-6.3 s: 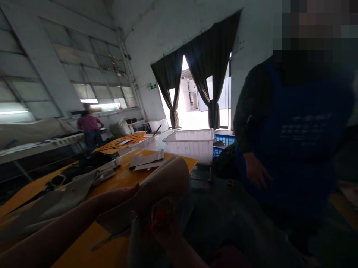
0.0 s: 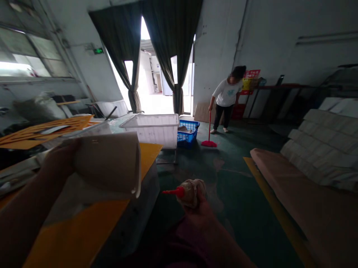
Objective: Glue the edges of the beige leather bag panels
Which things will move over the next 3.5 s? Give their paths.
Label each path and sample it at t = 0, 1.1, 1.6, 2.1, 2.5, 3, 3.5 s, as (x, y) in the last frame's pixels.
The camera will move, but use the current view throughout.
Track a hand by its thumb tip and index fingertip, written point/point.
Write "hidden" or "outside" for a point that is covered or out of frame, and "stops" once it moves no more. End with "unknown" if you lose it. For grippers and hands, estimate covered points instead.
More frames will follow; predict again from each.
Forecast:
glue bottle with red nozzle: (189, 193) (172, 181) (170, 174) (174, 186) stops
right hand: (192, 183)/(190, 185) (174, 174)/(177, 175) (171, 169)/(174, 170) (176, 178)/(177, 180) (175, 178)/(177, 179) (175, 179)/(177, 179) (178, 181)/(181, 179)

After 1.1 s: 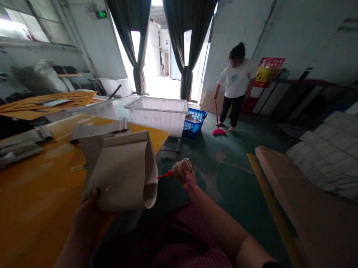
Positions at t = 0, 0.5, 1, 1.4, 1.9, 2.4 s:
glue bottle with red nozzle: (179, 170) (177, 163) (182, 175) (182, 174) (182, 174) (185, 175)
right hand: (181, 163)/(184, 165) (179, 157)/(181, 159) (184, 168)/(184, 170) (184, 168)/(185, 169) (184, 169)/(185, 169) (187, 172)/(190, 169)

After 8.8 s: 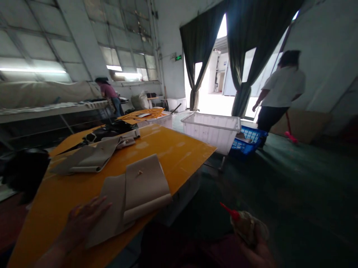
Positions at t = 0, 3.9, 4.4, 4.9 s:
glue bottle with red nozzle: (246, 226) (216, 173) (217, 184) (215, 193)
beige leather bag panel with handle: (134, 195) (169, 188) stops
left hand: (87, 221)/(106, 207) (172, 164)/(166, 167) (172, 165)/(166, 167) unknown
right hand: (248, 217)/(246, 220) (217, 168)/(220, 169) (218, 177)/(220, 178) (216, 187)/(218, 187)

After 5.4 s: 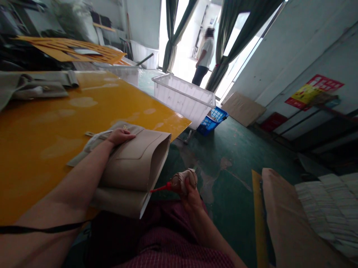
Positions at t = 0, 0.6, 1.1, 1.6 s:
glue bottle with red nozzle: (182, 182) (178, 194) (201, 178) (194, 165)
beige leather bag panel with handle: (131, 167) (131, 167) (137, 121) (136, 155)
left hand: (135, 136)/(128, 140) (134, 137)/(128, 141) (123, 91)/(119, 101) (119, 141)/(111, 157)
right hand: (187, 177)/(187, 172) (182, 188)/(180, 186) (204, 170)/(202, 172) (198, 160)/(197, 160)

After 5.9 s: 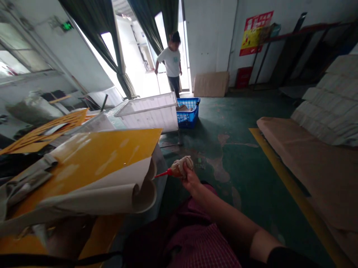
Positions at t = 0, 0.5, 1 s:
glue bottle with red nozzle: (180, 167) (176, 173) (181, 182)
right hand: (182, 161)/(183, 162) (175, 169)/(180, 168) (181, 172)/(180, 176)

